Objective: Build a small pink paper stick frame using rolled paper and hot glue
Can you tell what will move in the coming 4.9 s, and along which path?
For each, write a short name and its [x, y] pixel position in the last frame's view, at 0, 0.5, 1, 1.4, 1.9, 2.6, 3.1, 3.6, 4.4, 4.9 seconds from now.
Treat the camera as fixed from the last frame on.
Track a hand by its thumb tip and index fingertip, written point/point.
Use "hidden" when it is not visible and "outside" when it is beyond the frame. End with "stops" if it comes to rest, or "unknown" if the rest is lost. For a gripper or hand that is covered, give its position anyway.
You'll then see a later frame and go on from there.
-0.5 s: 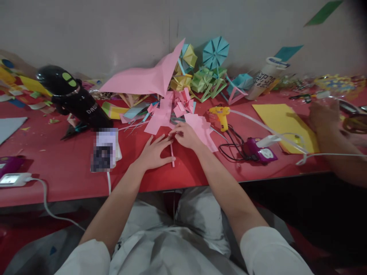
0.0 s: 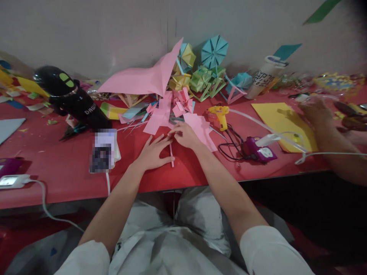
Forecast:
pink paper strip: [153, 123] [153, 123] [153, 123] [153, 123] [159, 119] [173, 138] [168, 134] stops
left hand: [175, 159]/[174, 141] [175, 159]/[173, 141] [173, 155]/[173, 138] [153, 134]/[155, 126] [151, 125]/[152, 121] [166, 128]/[163, 123] [162, 126]/[161, 125] [167, 130]/[166, 129] stops
right hand: [177, 134]/[168, 135] [178, 131]/[170, 130] [186, 126]/[178, 125] [195, 120]/[189, 117] [186, 122]/[180, 121] [171, 138]/[175, 139] [176, 129]/[173, 125] [175, 126]/[172, 127] stops

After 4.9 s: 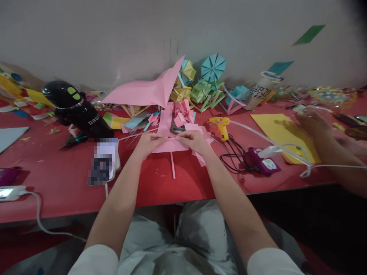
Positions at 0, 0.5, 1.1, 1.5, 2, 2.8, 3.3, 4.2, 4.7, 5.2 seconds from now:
pink paper strip: [170, 145] [170, 154] [168, 157] [166, 157] [167, 155] [168, 153] [170, 150] [171, 152] stops
left hand: [169, 138]/[168, 138] [170, 146]/[170, 147] [175, 147]/[172, 150] [173, 147]/[172, 149] [176, 142]/[175, 145] [175, 144]/[174, 146] [173, 144]/[173, 146] [173, 146]/[172, 148] [174, 146]/[172, 148] [170, 142]/[169, 143]

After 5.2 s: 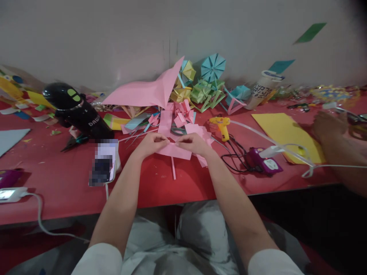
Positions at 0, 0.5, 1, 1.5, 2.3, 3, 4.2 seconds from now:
pink paper strip: [174, 151] [176, 153] [177, 155] [178, 156] [175, 158] [174, 159] [179, 151]
left hand: [171, 142]/[169, 144] [170, 139]/[171, 140] [172, 143]/[172, 140] [173, 143]/[170, 133] [175, 138]/[173, 135] [176, 137]/[176, 138] [173, 136]/[171, 135]

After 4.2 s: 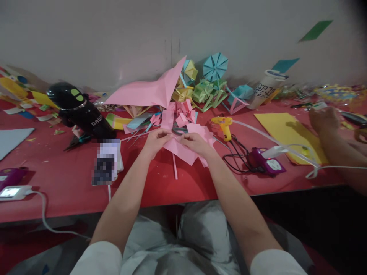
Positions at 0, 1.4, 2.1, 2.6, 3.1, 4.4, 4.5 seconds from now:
left hand: [175, 136]/[172, 134] [178, 142]/[176, 142] [177, 143]/[176, 141] [172, 139]/[171, 137] [175, 143]/[176, 141] stops
right hand: [175, 138]/[182, 145] [176, 144]/[178, 148] [175, 144]/[178, 147] [177, 143]/[179, 145] [177, 144]/[179, 148] stops

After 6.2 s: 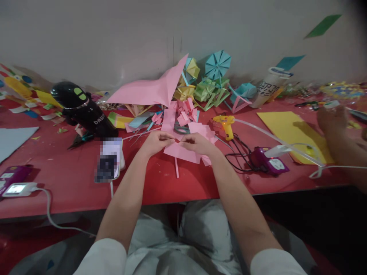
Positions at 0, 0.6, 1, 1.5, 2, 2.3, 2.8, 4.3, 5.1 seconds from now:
pink paper strip: [183, 152] [179, 149] [177, 147] [175, 145] [174, 142] [174, 143] [173, 153] stops
left hand: [175, 142]/[176, 140] [175, 144]/[174, 142] [172, 140]/[172, 138] [172, 140]/[171, 141] [171, 139]/[171, 136] [171, 140]/[171, 136] [173, 147]/[175, 145] [174, 146]/[174, 148] [176, 146]/[176, 148]
right hand: [179, 144]/[182, 147] [180, 141]/[182, 145] [182, 140]/[184, 143] [182, 140]/[180, 140] [183, 138]/[179, 134] [183, 138]/[179, 134] [181, 143]/[177, 142] [177, 143]/[178, 146] [177, 145]/[176, 145]

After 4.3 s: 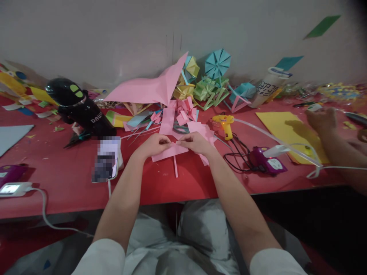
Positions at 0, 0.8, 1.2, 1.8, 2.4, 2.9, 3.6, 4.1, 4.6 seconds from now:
pink paper strip: [170, 152] [171, 151] [172, 150] [173, 146] [173, 142] [173, 141] [173, 139] stops
left hand: [173, 146]/[173, 148] [175, 146]/[175, 148] [174, 144]/[176, 146] [172, 143]/[173, 144] [169, 137]/[169, 138] [169, 137]/[168, 137] [168, 133]/[165, 131] [167, 134]/[166, 131] [164, 131]/[166, 128]
right hand: [176, 143]/[177, 145] [176, 144]/[175, 145] [176, 143]/[175, 144] [178, 140]/[177, 141] [181, 136]/[180, 137] [181, 135]/[180, 136] stops

